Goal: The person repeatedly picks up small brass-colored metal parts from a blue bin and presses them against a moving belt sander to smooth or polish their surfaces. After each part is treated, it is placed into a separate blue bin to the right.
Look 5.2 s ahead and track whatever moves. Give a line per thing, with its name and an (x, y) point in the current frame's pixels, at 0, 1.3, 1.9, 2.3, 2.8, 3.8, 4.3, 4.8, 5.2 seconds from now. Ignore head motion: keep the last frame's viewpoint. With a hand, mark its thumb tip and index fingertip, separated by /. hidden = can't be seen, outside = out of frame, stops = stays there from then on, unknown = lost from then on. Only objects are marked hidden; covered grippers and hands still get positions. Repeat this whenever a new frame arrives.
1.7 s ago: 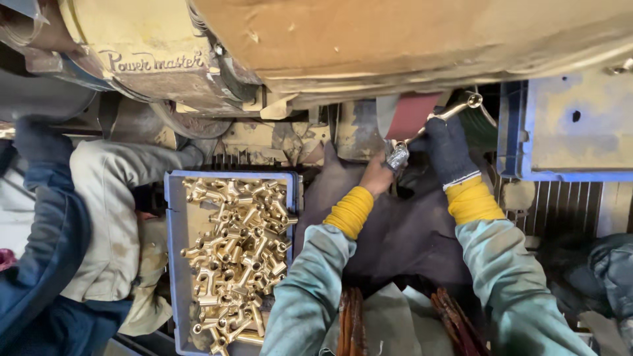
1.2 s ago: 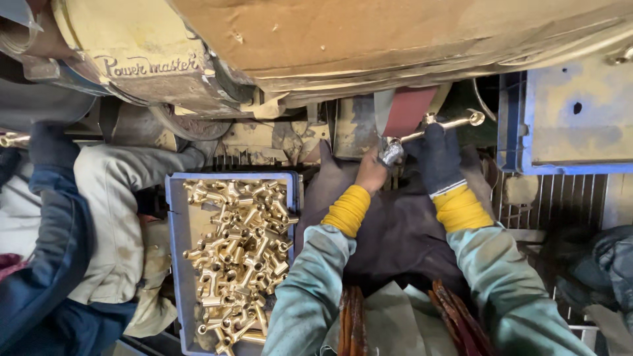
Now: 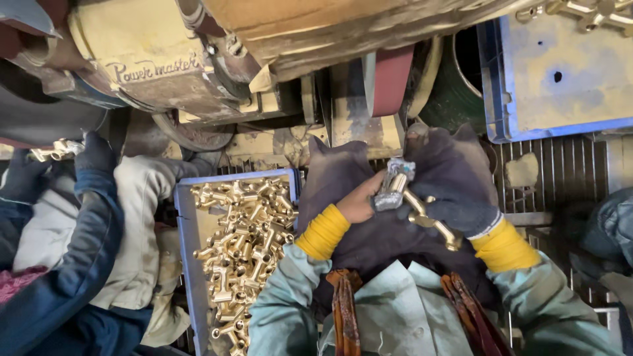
brass faucet body with T-shaped ends: (422, 211) (425, 107) (420, 122) (439, 175) (448, 173) (426, 107) (422, 123) (438, 188) (415, 200)
left hand: (395, 200)/(403, 171) (393, 140)/(395, 141) (385, 135)/(387, 133) (382, 191)/(381, 159) (401, 200)/(386, 160) (393, 140)/(395, 141) (385, 141)/(389, 138) (386, 197)/(387, 170) (374, 201)/(382, 197)
right hand: (428, 206)/(408, 162) (419, 106)/(416, 99) (396, 135)/(407, 121) (421, 173)/(430, 133) (478, 153)/(450, 150) (420, 100)/(411, 103) (422, 119)/(410, 121) (420, 186)/(420, 161) (416, 195)/(419, 162)

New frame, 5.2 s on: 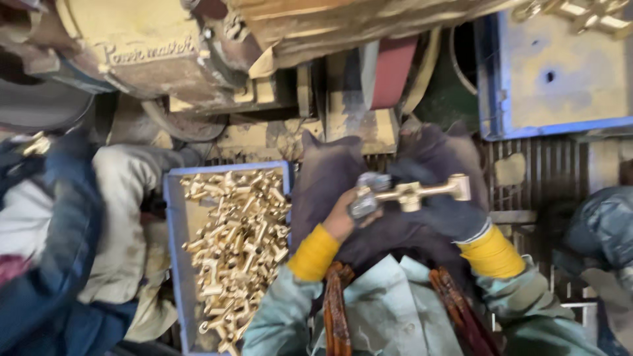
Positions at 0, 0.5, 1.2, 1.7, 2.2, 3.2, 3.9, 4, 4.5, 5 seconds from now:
brass faucet body with T-shaped ends: (409, 195) (228, 223) hidden hidden hidden hidden hidden hidden hidden hidden
brass faucet body with T-shaped ends: hidden hidden (571, 50) (418, 177) (386, 153) (384, 160) (382, 156) (382, 156) (399, 194) (380, 156)
left hand: (368, 196)/(375, 192) (202, 258)/(218, 239) (214, 240)/(242, 223) (387, 179)/(382, 149) (375, 135)/(376, 120) (373, 143)/(373, 127) (370, 134)/(370, 125) (373, 134)/(373, 125) (389, 179)/(388, 157) (365, 140)/(370, 126)
right hand: (411, 189)/(415, 157) (545, 33)/(568, 13) (548, 65)/(571, 45) (400, 190)/(407, 160) (372, 165)/(379, 137) (370, 172)/(372, 147) (372, 166)/(371, 152) (371, 168)/(376, 149) (394, 205)/(396, 171) (369, 168)/(375, 140)

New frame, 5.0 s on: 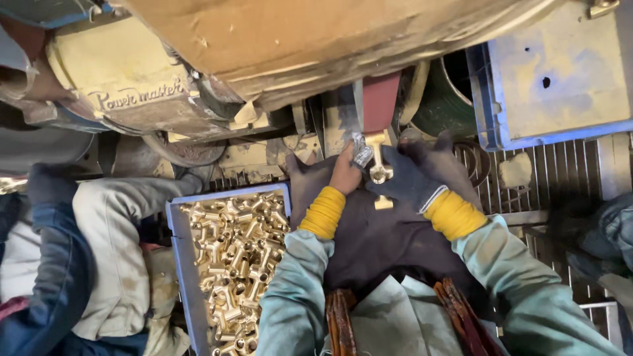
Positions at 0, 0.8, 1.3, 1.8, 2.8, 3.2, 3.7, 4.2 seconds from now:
brass faucet body with T-shaped ends: (380, 170) (382, 175) (380, 158) (381, 168) (396, 182) (383, 171) (383, 169) (377, 168)
left hand: (364, 154)/(367, 141) (370, 154)/(369, 141) (366, 151)/(363, 137) (369, 149)/(371, 138) (381, 176)/(383, 153) (370, 154)/(374, 142) (368, 149)/(368, 139) (361, 149)/(366, 143)
right hand: (369, 184)/(373, 155) (372, 186)/(374, 162) (372, 166)/(369, 154) (371, 184)/(376, 152) (385, 187)/(391, 160) (371, 184)/(371, 160) (369, 176)/(370, 162) (365, 178)/(359, 156)

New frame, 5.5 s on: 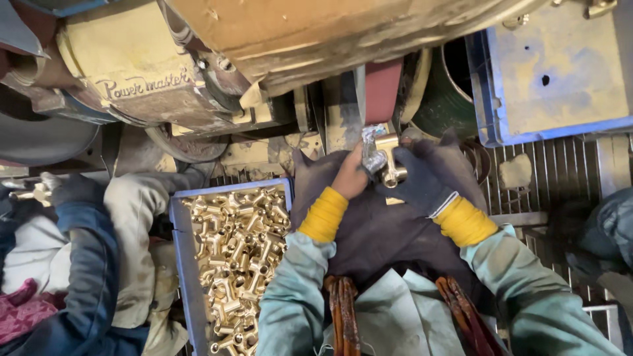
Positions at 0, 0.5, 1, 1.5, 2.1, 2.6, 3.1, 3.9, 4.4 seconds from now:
brass faucet body with T-shaped ends: (393, 172) (392, 164) (443, 206) (438, 199) (431, 194) (426, 191) (383, 186) (417, 197) (415, 196)
rolled red sanding belt: (8, 61) (8, 61) (8, 61) (28, 42) (21, 58) (80, 128) (311, 181) (627, 268) outside
left hand: (378, 161)/(380, 138) (383, 146)/(383, 134) (149, 128)/(130, 118) (53, 74)/(16, 31) (49, 103)/(27, 84) (111, 174)/(89, 156) (294, 211)/(286, 190) (533, 257)/(588, 258) (526, 264)/(592, 261)
right hand: (379, 189)/(385, 161) (379, 180)/(381, 154) (426, 218)/(429, 194) (424, 210)/(426, 181) (415, 204)/(420, 175) (408, 200)/(417, 175) (384, 197)/(380, 183) (523, 242)/(540, 222) (507, 244)/(525, 224)

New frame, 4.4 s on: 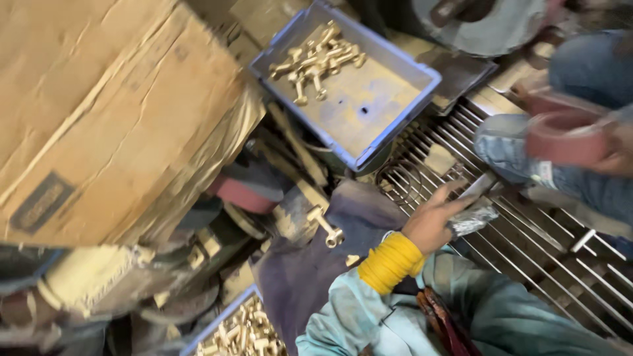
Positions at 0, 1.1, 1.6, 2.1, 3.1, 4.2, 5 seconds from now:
brass faucet body with T-shaped ends: (333, 235) (321, 222) (321, 217) (324, 231) (321, 229) (316, 176) (324, 185)
left hand: (447, 230)/(475, 198) (308, 214)/(305, 207) (312, 220)/(310, 209) (311, 223)/(301, 215) (305, 225)/(299, 214) (322, 213)/(320, 205) (313, 209)/(314, 206)
right hand: (419, 225)/(418, 204) (316, 240)/(308, 214) (306, 225)/(303, 221) (320, 246)/(313, 225) (317, 243)/(306, 226) (306, 177)/(301, 172) (319, 204)/(315, 191)

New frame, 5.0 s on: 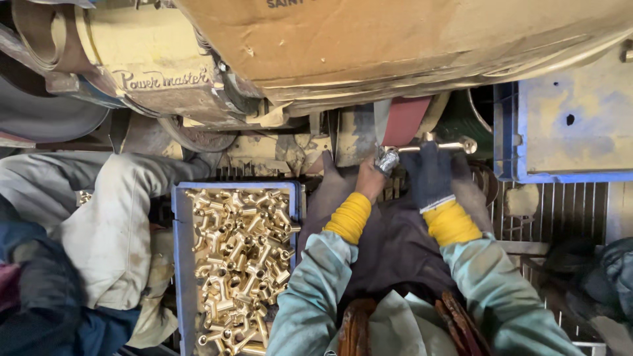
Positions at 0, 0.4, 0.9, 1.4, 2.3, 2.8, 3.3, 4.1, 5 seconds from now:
brass faucet body with T-shaped ends: (428, 145) (428, 154) (459, 218) (438, 173) (429, 139) (425, 149) (429, 227) (432, 131) (426, 152)
left hand: (394, 156)/(395, 153) (390, 159)/(392, 151) (394, 214)/(394, 203) (392, 190)/(390, 163) (396, 158)/(398, 157) (393, 150)/(392, 149) (393, 217)/(389, 182) (397, 163)/(400, 152) (389, 157)/(392, 161)
right hand: (407, 159)/(418, 146) (401, 165)/(412, 154) (454, 213)/(462, 187) (421, 187)/(418, 173) (432, 135)/(422, 133) (398, 160)/(410, 147) (428, 226)/(425, 186) (426, 135)/(425, 120) (403, 162)/(413, 152)

